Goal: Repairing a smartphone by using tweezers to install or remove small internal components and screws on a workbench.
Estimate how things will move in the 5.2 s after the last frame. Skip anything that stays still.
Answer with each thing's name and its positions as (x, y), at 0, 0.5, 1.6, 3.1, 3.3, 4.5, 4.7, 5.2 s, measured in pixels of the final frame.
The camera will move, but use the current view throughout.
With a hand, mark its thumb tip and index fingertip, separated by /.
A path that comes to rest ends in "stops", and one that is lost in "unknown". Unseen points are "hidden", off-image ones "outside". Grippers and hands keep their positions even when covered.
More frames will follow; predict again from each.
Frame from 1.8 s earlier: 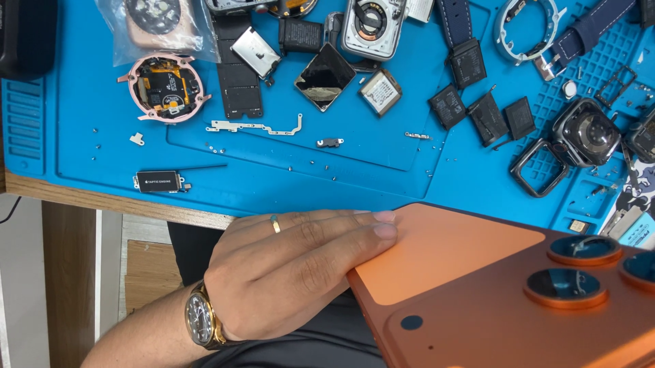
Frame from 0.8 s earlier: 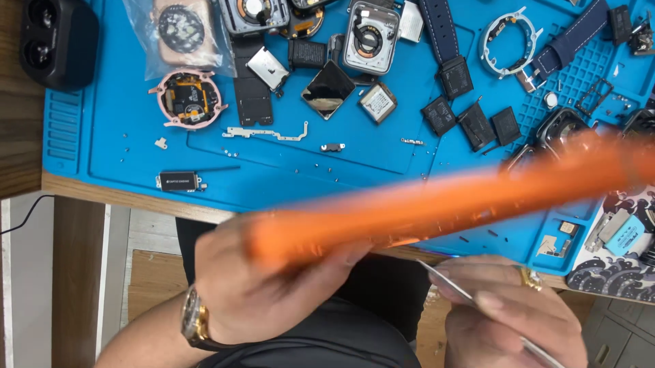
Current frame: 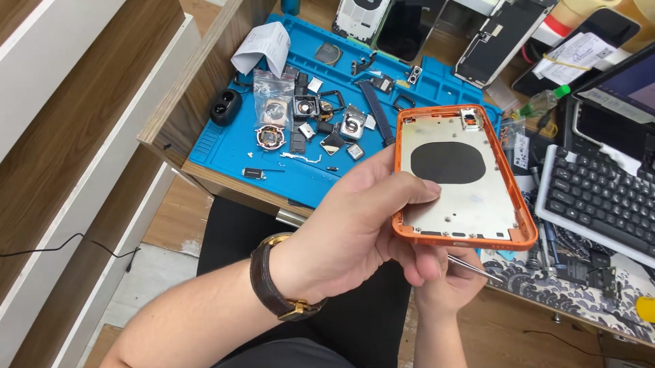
orange smartphone housing: (456, 172) (455, 183) (370, 236) (393, 207) (372, 215) (342, 215) stops
metal tweezers: (473, 268) (474, 272) (485, 266) hidden (458, 282) (391, 262) stops
left hand: (436, 187)/(451, 165) (437, 203)/(447, 171) (344, 214)/(356, 206) (346, 204)/(347, 205) (347, 204)/(334, 217) (333, 207)/(319, 230) stops
right hand: (428, 255)/(433, 243) (436, 254)/(437, 238) (457, 252)/(459, 249) unknown

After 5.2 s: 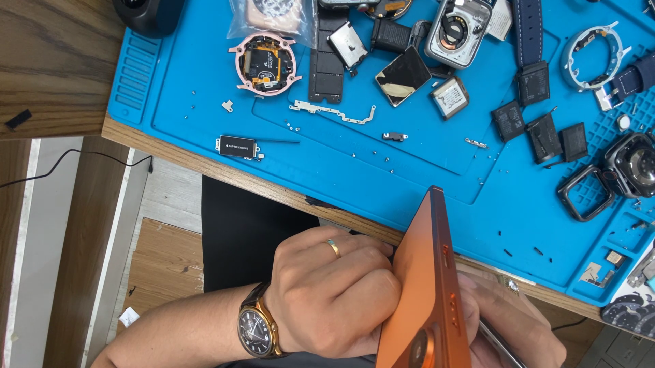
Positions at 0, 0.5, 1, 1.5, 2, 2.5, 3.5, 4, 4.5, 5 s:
orange smartphone housing: (426, 291) (430, 292) (429, 292) (429, 289) (432, 288) (432, 287) (408, 304) (411, 303) (401, 293) (395, 286)
metal tweezers: (498, 346) (509, 344) (506, 343) (508, 343) (510, 341) (511, 342) (490, 357) (483, 355) (478, 333) (467, 319)
left hand: (412, 301)/(370, 300) (417, 306)/(373, 302) (413, 303)/(371, 303) (414, 304)/(373, 303) (401, 299)/(375, 302) (403, 302)/(377, 302) (405, 291)/(367, 288) (396, 288)/(366, 287) (400, 289)/(362, 290) (374, 315)/(364, 293)
right hand: (454, 293)/(464, 272) (469, 291)/(475, 275) (465, 294)/(468, 273) (465, 300)/(469, 274) (465, 299)/(472, 275) (458, 306)/(473, 277) (438, 332)/(440, 302) (431, 335)/(441, 303) (455, 316)/(460, 298) (469, 291)/(472, 291)

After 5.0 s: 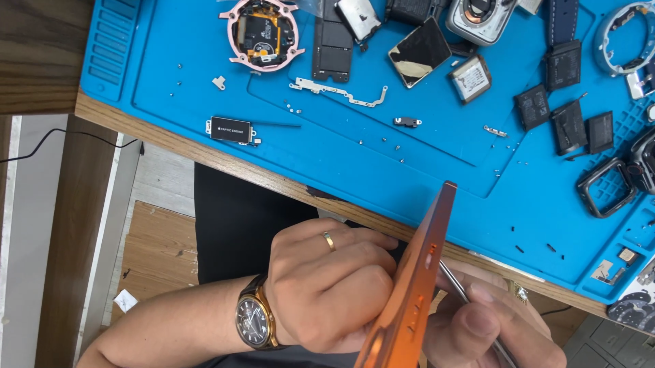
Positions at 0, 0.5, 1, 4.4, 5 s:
orange smartphone housing: (411, 291) (422, 284) (428, 285) (544, 300) (535, 287)
metal tweezers: (483, 322) (495, 344) (494, 350) (532, 340) (530, 333)
left hand: (393, 329)/(373, 294) (399, 310)/(373, 293) (403, 306)/(377, 295) (437, 264)/(425, 222) (442, 258)/(417, 219)
right hand: (488, 294)/(487, 292) (454, 327)/(482, 283) (463, 300)/(465, 278) (463, 256)/(506, 278) (459, 258)/(491, 262)

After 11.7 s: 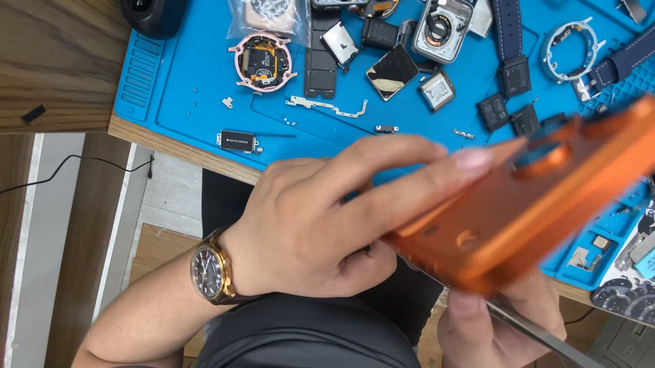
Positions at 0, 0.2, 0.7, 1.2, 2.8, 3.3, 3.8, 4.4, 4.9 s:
orange smartphone housing: (517, 199) (525, 155) (499, 207) (380, 282) (393, 275) (403, 265) (399, 260) (353, 259) (389, 254)
metal tweezers: (522, 323) (529, 319) (578, 336) (478, 295) (452, 290) (595, 329) (572, 321) (630, 326) (578, 315)
left hand: (383, 222)/(461, 164) (415, 248)/(488, 109) (416, 271)/(488, 80) (434, 311)/(385, 241) (393, 264)/(397, 254) (452, 327)/(404, 242) (422, 340)/(401, 224) (380, 292)/(370, 207) (400, 260)/(397, 203)
right hand: (470, 294)/(455, 271) (479, 297)/(458, 278) (442, 286)/(473, 279) (472, 285)/(464, 261) (447, 319)/(453, 268) (616, 341)/(594, 310) (562, 307)/(556, 290) outside/(608, 307) (550, 318)/(551, 282)

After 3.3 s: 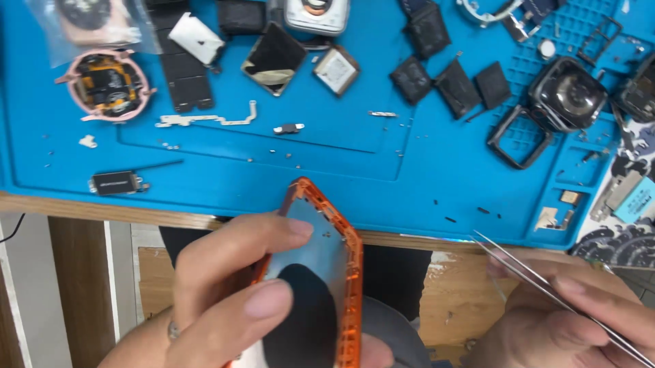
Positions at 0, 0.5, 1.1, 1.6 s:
orange smartphone housing: (305, 296) (304, 288) (277, 283) (297, 280)
metal tweezers: (563, 302) (539, 295) (608, 284) (545, 287)
left hand: (387, 345)/(274, 285) (364, 359)/(264, 265) (315, 311)/(294, 214) (299, 291)/(314, 208)
right hand: (581, 320)/(564, 275) (526, 282)/(520, 260) (639, 314)/(584, 263) (515, 296)/(513, 254)

